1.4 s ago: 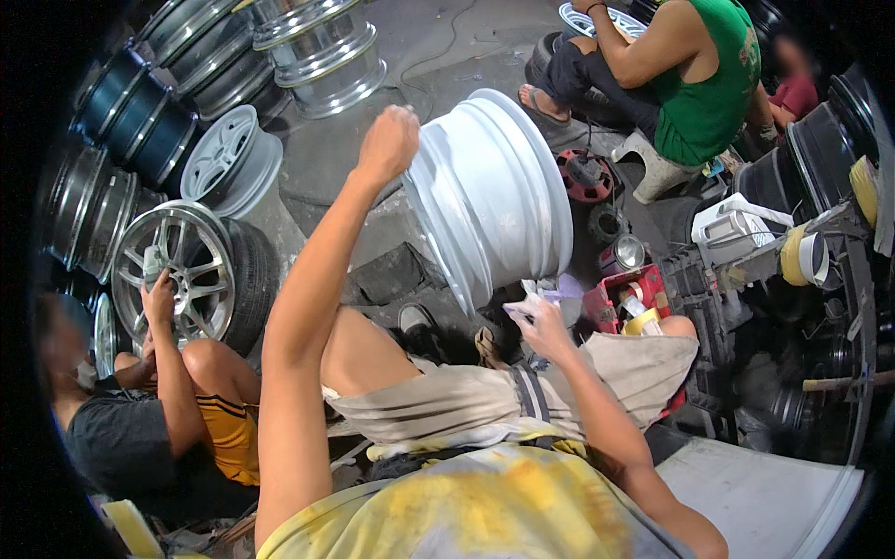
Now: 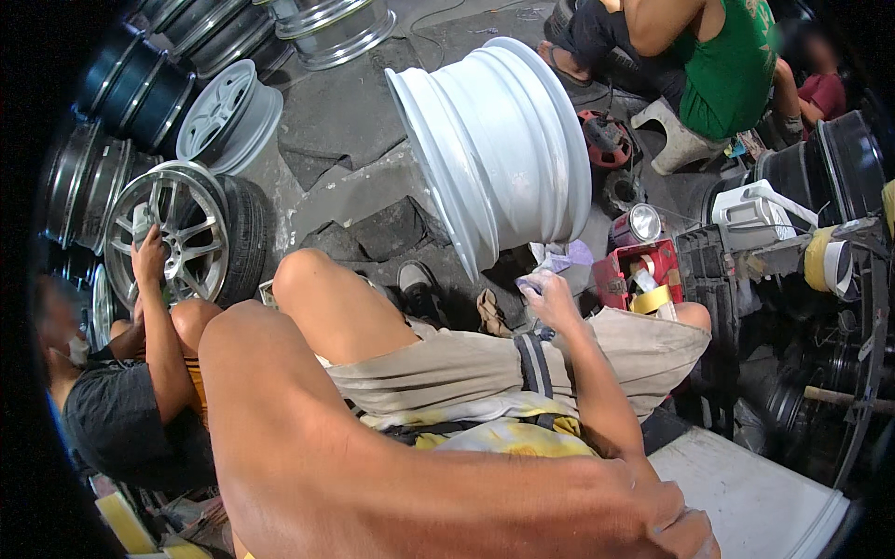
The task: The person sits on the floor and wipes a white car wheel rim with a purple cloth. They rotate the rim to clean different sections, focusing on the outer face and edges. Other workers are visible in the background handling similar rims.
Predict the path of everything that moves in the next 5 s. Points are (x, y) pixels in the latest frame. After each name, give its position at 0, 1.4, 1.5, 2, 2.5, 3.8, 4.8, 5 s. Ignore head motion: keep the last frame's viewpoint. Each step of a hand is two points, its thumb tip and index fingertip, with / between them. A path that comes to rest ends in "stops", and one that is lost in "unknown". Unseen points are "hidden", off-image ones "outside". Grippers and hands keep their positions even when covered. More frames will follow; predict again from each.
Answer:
purple sandpaper piece: (530, 284) (579, 252) stops
small purple-grey sandpaper scrap: hidden hidden hidden hidden (556, 256) (576, 225) (566, 277) (564, 270)
left hand: (525, 460)/(585, 409) (550, 216)/(563, 162) (550, 240)/(564, 191) (518, 330)/(500, 322) (518, 326)/(503, 319) (566, 229)/(564, 234) (549, 145)/(543, 153) (549, 156)/(543, 160)
right hand: (526, 287)/(526, 279) (575, 279)/(578, 272) (572, 282)/(572, 278) (542, 284)/(547, 274) (549, 263)/(562, 253) (590, 242)/(582, 243) (563, 278)/(571, 278) (554, 273)/(563, 272)

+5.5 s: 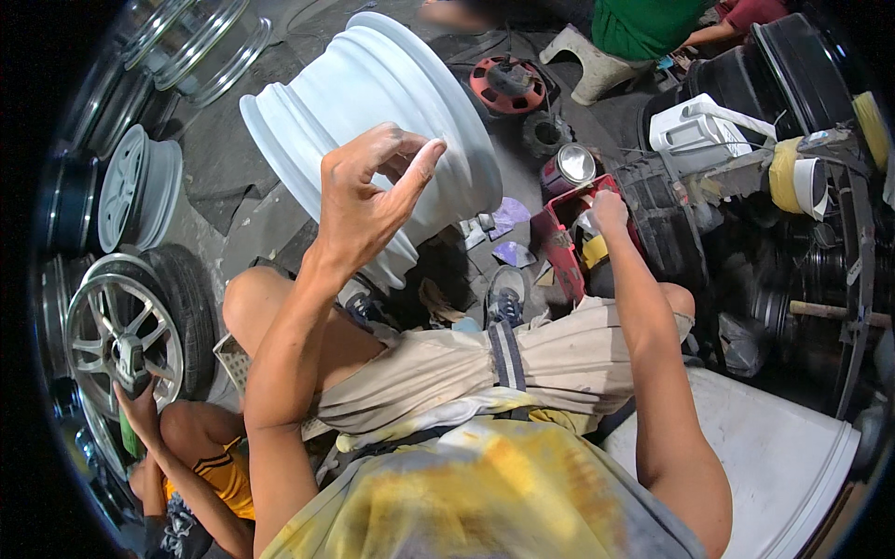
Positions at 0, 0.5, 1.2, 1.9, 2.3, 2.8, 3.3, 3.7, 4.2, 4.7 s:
dusty grey-white sandpaper sheet: hidden (613, 192) (484, 196) (477, 251) (500, 230) (509, 228) (379, 206) (326, 133) (307, 107) (331, 125)
left hand: (437, 150)/(432, 152) (437, 157)/(432, 158) (454, 197)/(450, 200) (466, 230)/(462, 229) (423, 181)/(418, 183) (401, 241)/(393, 232) (269, 84)/(278, 100) (269, 97)/(292, 105) (258, 96)/(292, 106) (259, 105)/(295, 113)
right hand: (589, 202)/(596, 201) (615, 192)/(620, 193) (517, 188)/(502, 170) (494, 224)/(499, 219) (491, 224)/(480, 210) (502, 215)/(497, 215) (378, 216)/(372, 189) (327, 149)/(325, 129) (302, 119)/(314, 113) (314, 125)/(329, 119)

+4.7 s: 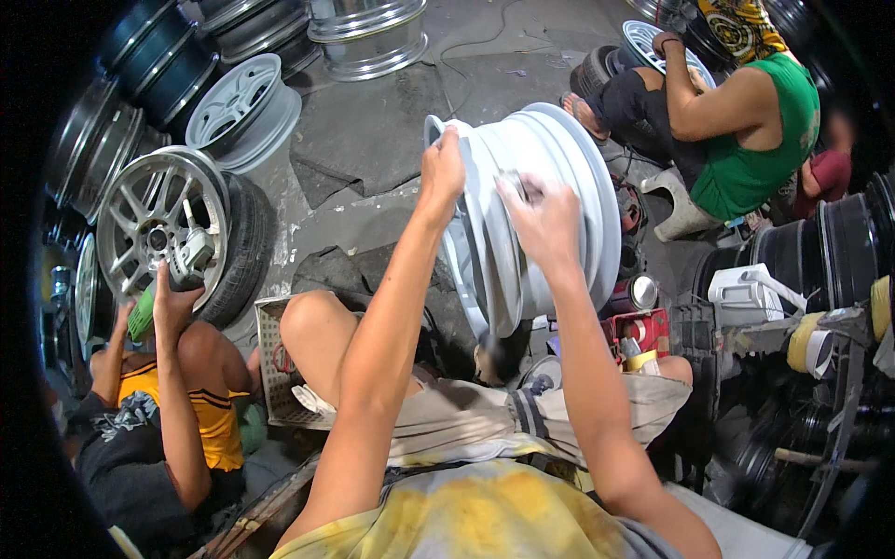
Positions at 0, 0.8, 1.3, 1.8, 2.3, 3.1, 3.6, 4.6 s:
dusty grey-white sandpaper sheet: (513, 186) (495, 121) (546, 314) (525, 306) (520, 291) (546, 320) (521, 307) (489, 142)
left hand: (452, 127)/(469, 151) (462, 130)/(476, 148) (443, 99)/(453, 119) (438, 100)/(450, 115) (439, 100)/(450, 118) (434, 99)/(457, 114) (432, 122)/(468, 126) (445, 133)/(486, 138)
right hand: (503, 178)/(510, 179) (489, 124)/(495, 129) (542, 316)/(548, 303) (518, 297)/(523, 286) (517, 290)/(520, 283) (533, 320)/(538, 311) (501, 307)/(504, 283) (483, 154)/(483, 143)

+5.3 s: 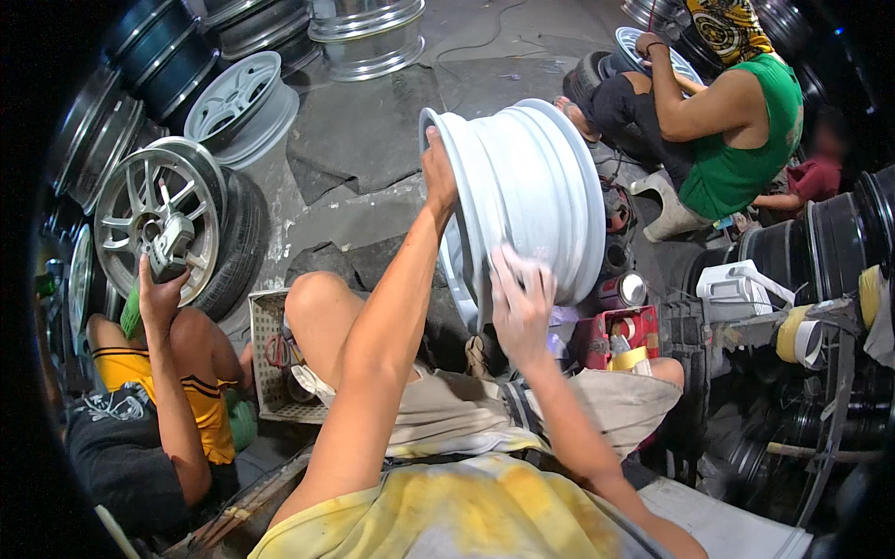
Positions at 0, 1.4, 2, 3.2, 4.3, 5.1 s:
white car wheel rim: (516, 212) (515, 214) (515, 209) (515, 207) (499, 189) (513, 206)
dusty grey-white sandpaper sheet: (515, 263) (513, 227) (556, 292) (468, 263) (484, 348) (520, 330)
left hand: (429, 130)/(467, 140) (429, 134)/(467, 142) (430, 127)/(460, 132) (431, 129)/(467, 142) (413, 101)/(440, 111) (477, 285)/(436, 251)
right hand: (497, 265)/(495, 239) (497, 242)/(497, 219) (554, 299)/(558, 295) (475, 275)/(469, 255) (473, 342)/(471, 341) (519, 323)/(516, 324)

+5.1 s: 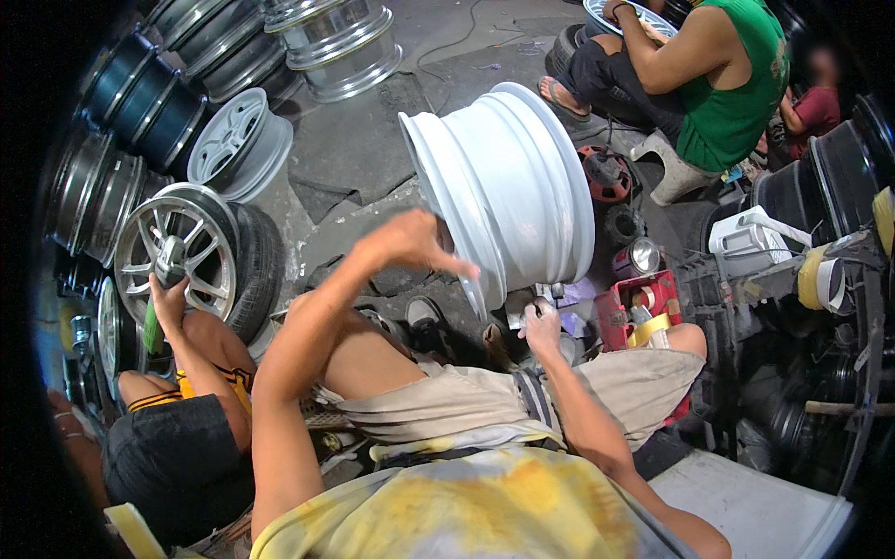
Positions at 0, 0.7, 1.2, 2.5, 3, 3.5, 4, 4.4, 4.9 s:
dusty grey-white sandpaper sheet: (533, 312) (485, 111) (487, 238) (553, 302) (555, 292) (560, 307) (571, 298) (586, 289) (572, 293)
left hand: (470, 270)/(432, 245) (390, 172)/(377, 195) (380, 151)/(376, 154) (498, 312)/(503, 294) (524, 312)/(528, 300) (554, 294)/(549, 287) (528, 278)/(528, 222) (530, 317)/(533, 273) (560, 278)/(549, 285)
right hand: (530, 305)/(529, 307) (530, 117)/(520, 107) (512, 229)/(512, 218) (560, 299)/(569, 297) (558, 297)/(567, 298) (554, 325)/(576, 298) (568, 304)/(575, 303) (589, 291)/(580, 280) (581, 292)/(573, 278)

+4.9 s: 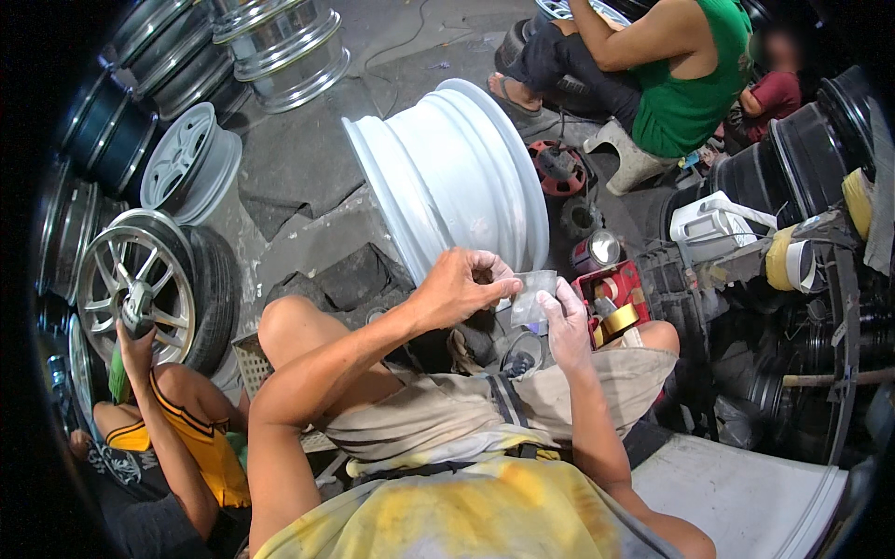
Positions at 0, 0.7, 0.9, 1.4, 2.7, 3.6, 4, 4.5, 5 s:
white car wheel rim: (450, 184) (453, 193) (453, 194) (446, 185) (449, 187) (451, 191) (440, 182) (436, 171) (438, 169)
dusty grey-white sandpaper sheet: (533, 296) (530, 305) (519, 308) (443, 215) (465, 269) (463, 269) (425, 192) (484, 249) (428, 189)
left hand: (518, 283)/(508, 290) (364, 146)/(353, 151) (381, 160)/(369, 166) (360, 136)/(363, 149) (362, 143)/(367, 159) (370, 152)/(374, 165) (351, 133)/(355, 149) (385, 111)/(338, 122) (383, 109)/(340, 122)
right hand: (542, 293)/(532, 280) (523, 303)/(524, 292) (514, 300)/(516, 285) (437, 224)/(436, 215) (457, 271)/(459, 257) (455, 262)/(455, 257) (413, 190)/(415, 183) (474, 242)/(477, 233) (423, 181)/(424, 179)

